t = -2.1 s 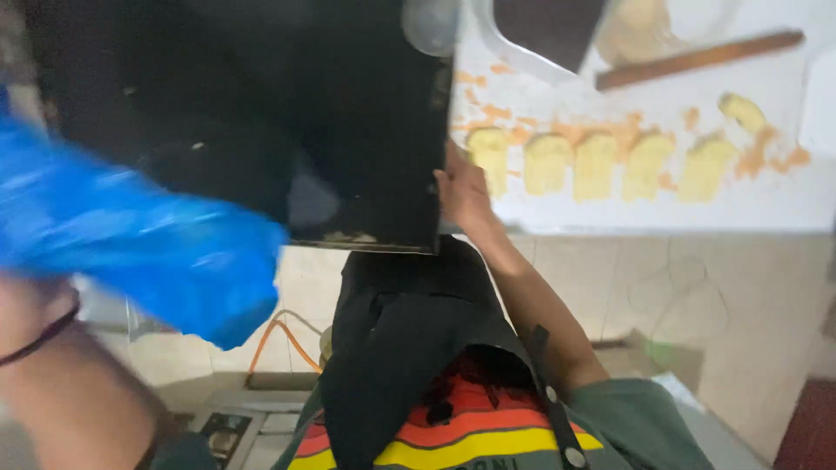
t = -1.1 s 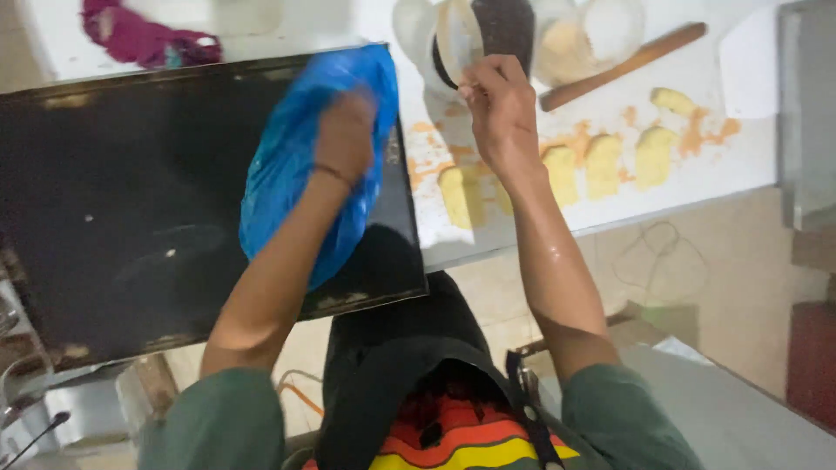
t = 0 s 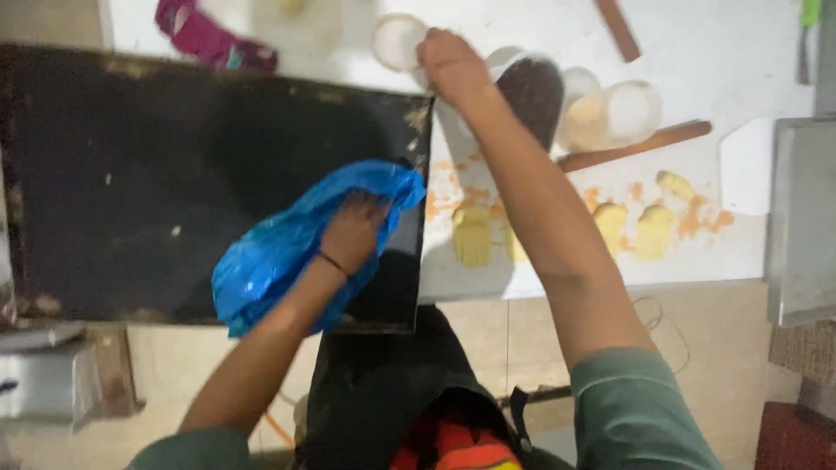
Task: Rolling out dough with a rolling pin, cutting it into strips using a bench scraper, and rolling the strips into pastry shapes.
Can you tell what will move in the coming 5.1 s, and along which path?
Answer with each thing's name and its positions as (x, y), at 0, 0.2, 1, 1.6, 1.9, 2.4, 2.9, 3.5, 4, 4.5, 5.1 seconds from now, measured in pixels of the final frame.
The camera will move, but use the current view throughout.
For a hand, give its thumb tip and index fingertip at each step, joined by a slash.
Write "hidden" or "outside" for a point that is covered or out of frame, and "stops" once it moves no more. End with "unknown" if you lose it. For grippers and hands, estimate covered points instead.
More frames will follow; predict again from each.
large black baking tray: (216, 196) (216, 196) (240, 206) (244, 199) (242, 193) (268, 181) (233, 169) (231, 205) stops
blue plastic bag: (307, 245) (303, 203) (314, 290) (201, 244) (139, 196) (23, 230) outside outside (613, 345) (587, 242) (575, 252)
left hand: (369, 216)/(381, 204) (342, 165)/(358, 141) (363, 327)/(384, 321) (316, 250)/(325, 234) (244, 152)/(255, 147) (149, 220)/(146, 195) (328, 412)/(309, 424) (551, 461)/(538, 430) (569, 331)/(558, 310) (539, 251)/(534, 251) (372, 385)/(372, 387)
right hand: (429, 59)/(431, 64) (448, 123)/(445, 128) (421, 249)/(427, 224) (422, 255)/(425, 239) (418, 257)/(418, 245) (417, 257)/(425, 234) (444, 354)/(440, 329) (582, 462)/(577, 425) (596, 386)/(605, 376) (580, 425)/(572, 421) (640, 383)/(629, 364)

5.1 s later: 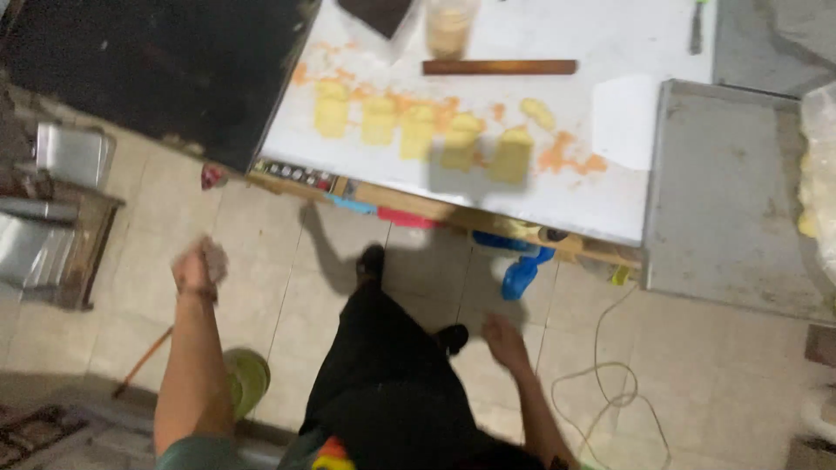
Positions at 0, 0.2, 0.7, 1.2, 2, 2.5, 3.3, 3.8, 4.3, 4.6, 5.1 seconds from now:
yellow slit dough piece: (332, 108) (332, 108) (332, 108) (332, 108) (325, 102) (315, 80) (313, 98) (317, 117) (294, 113) outside outside
left hand: (209, 236)/(212, 243) (149, 160)/(164, 172) (169, 156)/(166, 153) (272, 65)/(276, 64) (318, 82)/(316, 82) (299, 67)/(299, 70) (295, 98)/(292, 96) (300, 116)/(297, 106) (270, 115)/(268, 101) (88, 1)/outside outside
right hand: (481, 329)/(481, 314) (423, 270)/(421, 256) (294, 154)/(302, 146) (342, 86)/(343, 85) (338, 89)/(336, 79) (333, 81)/(331, 84) (327, 101)/(327, 105) (316, 122)/(331, 114) (290, 115)/(302, 76) outside outside

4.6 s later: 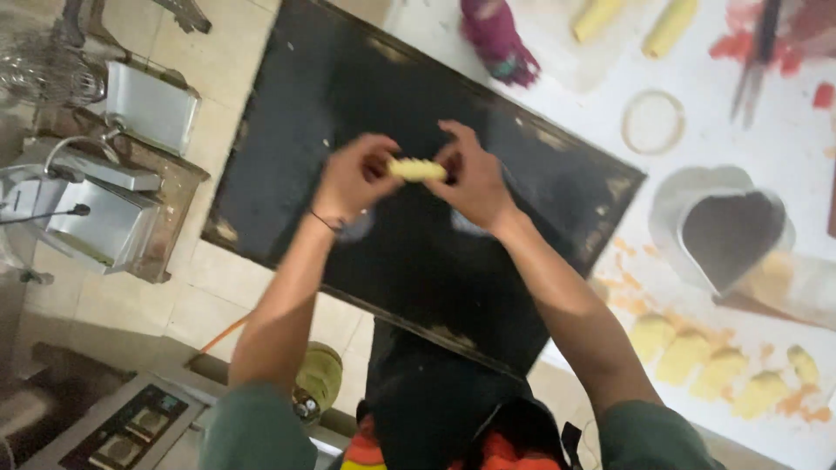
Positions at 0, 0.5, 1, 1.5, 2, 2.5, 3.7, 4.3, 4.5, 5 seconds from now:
yellow slit dough piece: (417, 170) (307, 32) (319, 49) (314, 49) hidden hidden hidden hidden hidden hidden
yellow slit dough piece: (649, 337) (649, 337) (649, 337) (649, 337) (649, 337) (655, 338) (684, 355) (668, 362) (657, 371) (637, 363)
left hand: (403, 182)/(400, 151) (284, 31)/outside (296, 45)/(297, 26) (299, 42)/(298, 41) (644, 313)/(645, 303) (636, 325)/(641, 320) (667, 354)/(666, 350) (636, 349)/(634, 347) (624, 362)/(624, 361) (598, 353)/(607, 338)
right hand: (431, 179)/(445, 127) (311, 44)/outside (327, 44)/(317, 22) (341, 62)/(334, 53) (704, 342)/(701, 333) (674, 334)/(677, 336) (705, 360)/(694, 356) (700, 379)/(685, 370) (681, 389)/(678, 385) (647, 385)/(668, 374)

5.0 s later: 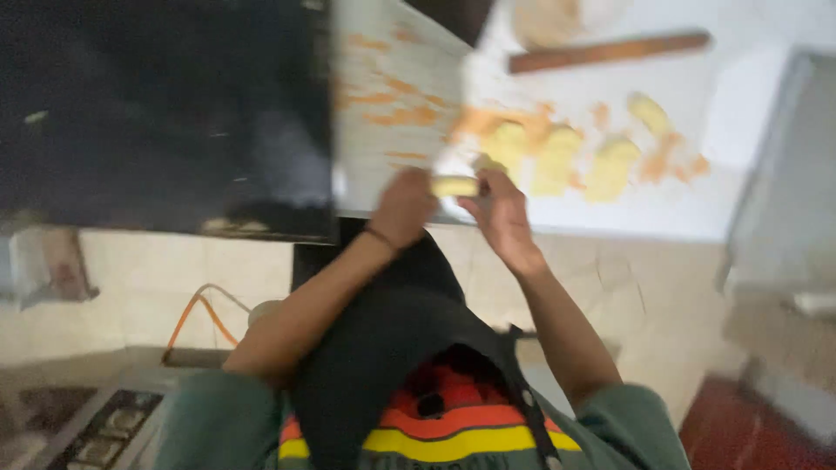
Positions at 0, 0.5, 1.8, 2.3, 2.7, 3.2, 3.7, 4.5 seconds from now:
yellow slit dough piece: (455, 187) (206, 163) outside outside stops
left hand: (434, 195)/(435, 175) (184, 159)/(179, 141) outside outside (386, 125)/(386, 117) (491, 138)/(503, 114) (484, 113)/(490, 117) (491, 138)/(486, 136)
right hand: (461, 204)/(475, 182) (220, 178)/(217, 159) outside outside (527, 126)/(521, 118) (533, 128)/(528, 128) (516, 117)/(518, 119) (527, 132)/(538, 138)

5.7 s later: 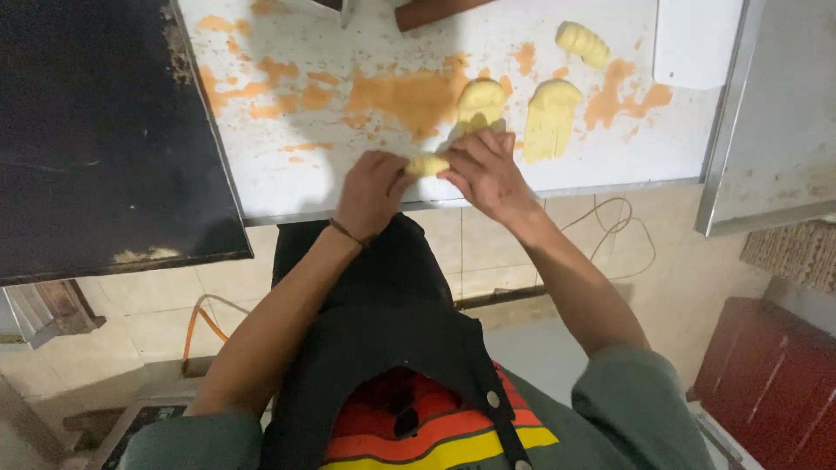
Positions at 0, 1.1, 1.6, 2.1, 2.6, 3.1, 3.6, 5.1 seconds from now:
yellow slit dough piece: (426, 166) outside outside (61, 181) (218, 248) outside stops
yellow slit dough piece: (481, 107) (481, 107) (481, 107) (481, 107) (481, 107) (481, 107) (481, 107) (470, 121)
left hand: (411, 175)/(405, 166) outside outside outside (205, 255)/(219, 236) (198, 293)/(218, 282) (209, 172)/(208, 150) (446, 116)/(450, 120)
right hand: (437, 176)/(446, 162) outside outside (27, 105)/(8, 67) (297, 248)/(306, 227) (384, 369)/(407, 359) (473, 128)/(477, 109) (517, 110)/(507, 125)

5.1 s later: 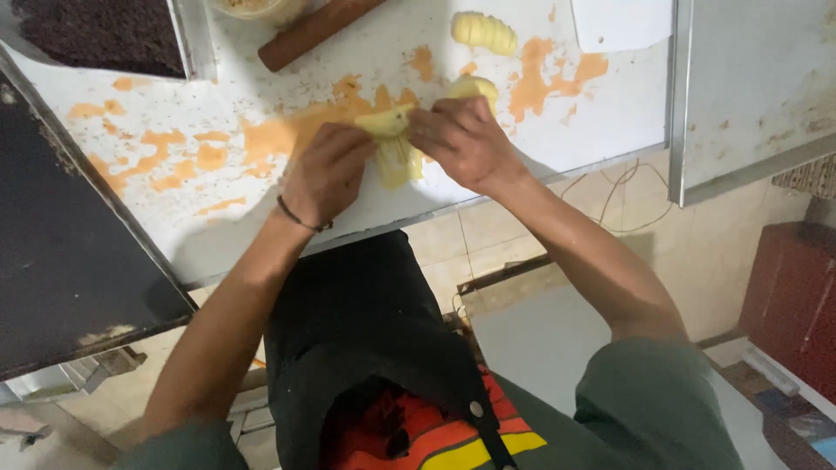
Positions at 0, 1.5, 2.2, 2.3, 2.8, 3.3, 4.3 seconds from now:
yellow slit dough piece: (392, 137) (413, 178) outside outside outside outside hidden
yellow slit dough piece: (473, 94) (473, 94) (473, 94) hidden hidden hidden (473, 126)
left hand: (362, 141)/(369, 142) (403, 179)/(403, 164) outside outside outside outside (440, 109)/(436, 97)
right hand: (435, 118)/(428, 136) (421, 193)/(422, 158) outside outside outside outside (501, 101)/(501, 82)

